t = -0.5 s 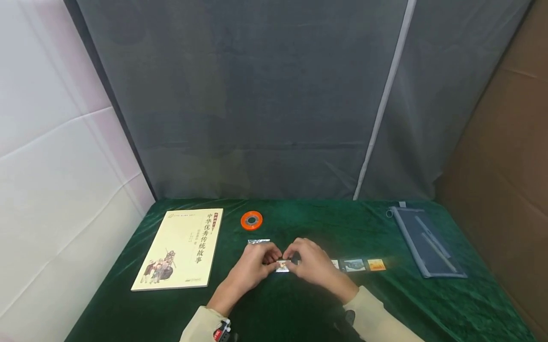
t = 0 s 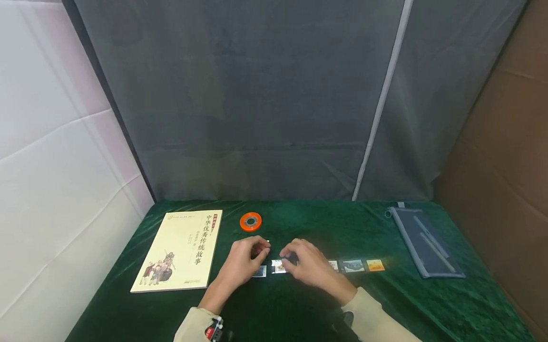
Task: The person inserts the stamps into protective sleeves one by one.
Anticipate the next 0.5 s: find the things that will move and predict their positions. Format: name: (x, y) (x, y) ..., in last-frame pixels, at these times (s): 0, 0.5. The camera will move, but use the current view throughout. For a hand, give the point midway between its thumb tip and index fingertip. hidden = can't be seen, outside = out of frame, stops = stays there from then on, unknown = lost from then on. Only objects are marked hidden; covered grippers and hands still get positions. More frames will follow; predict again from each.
left hand: (258, 248) (242, 240)
right hand: (269, 259) (249, 269)

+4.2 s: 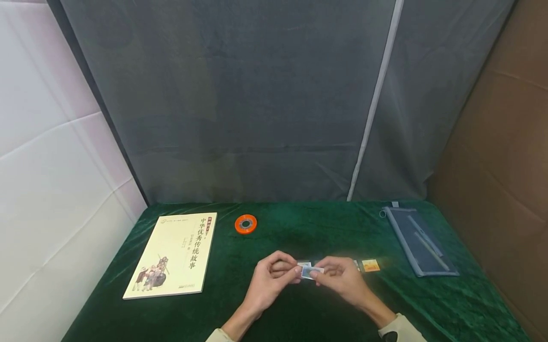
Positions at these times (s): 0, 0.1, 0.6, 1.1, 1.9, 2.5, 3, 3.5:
blue and green stamp: (312, 273) (312, 273) (308, 270) (303, 270) (301, 272) (297, 270) (271, 264) (252, 268)
clear plastic stamp sleeve: (304, 272) (304, 272) (305, 270) (302, 270) (301, 272) (297, 270) (271, 264) (252, 268)
left hand: (287, 266) (288, 267) (286, 264) (287, 266) (289, 268) (290, 268) (258, 258) (238, 260)
right hand: (301, 272) (301, 272) (304, 269) (303, 271) (301, 274) (292, 268) (262, 258) (243, 262)

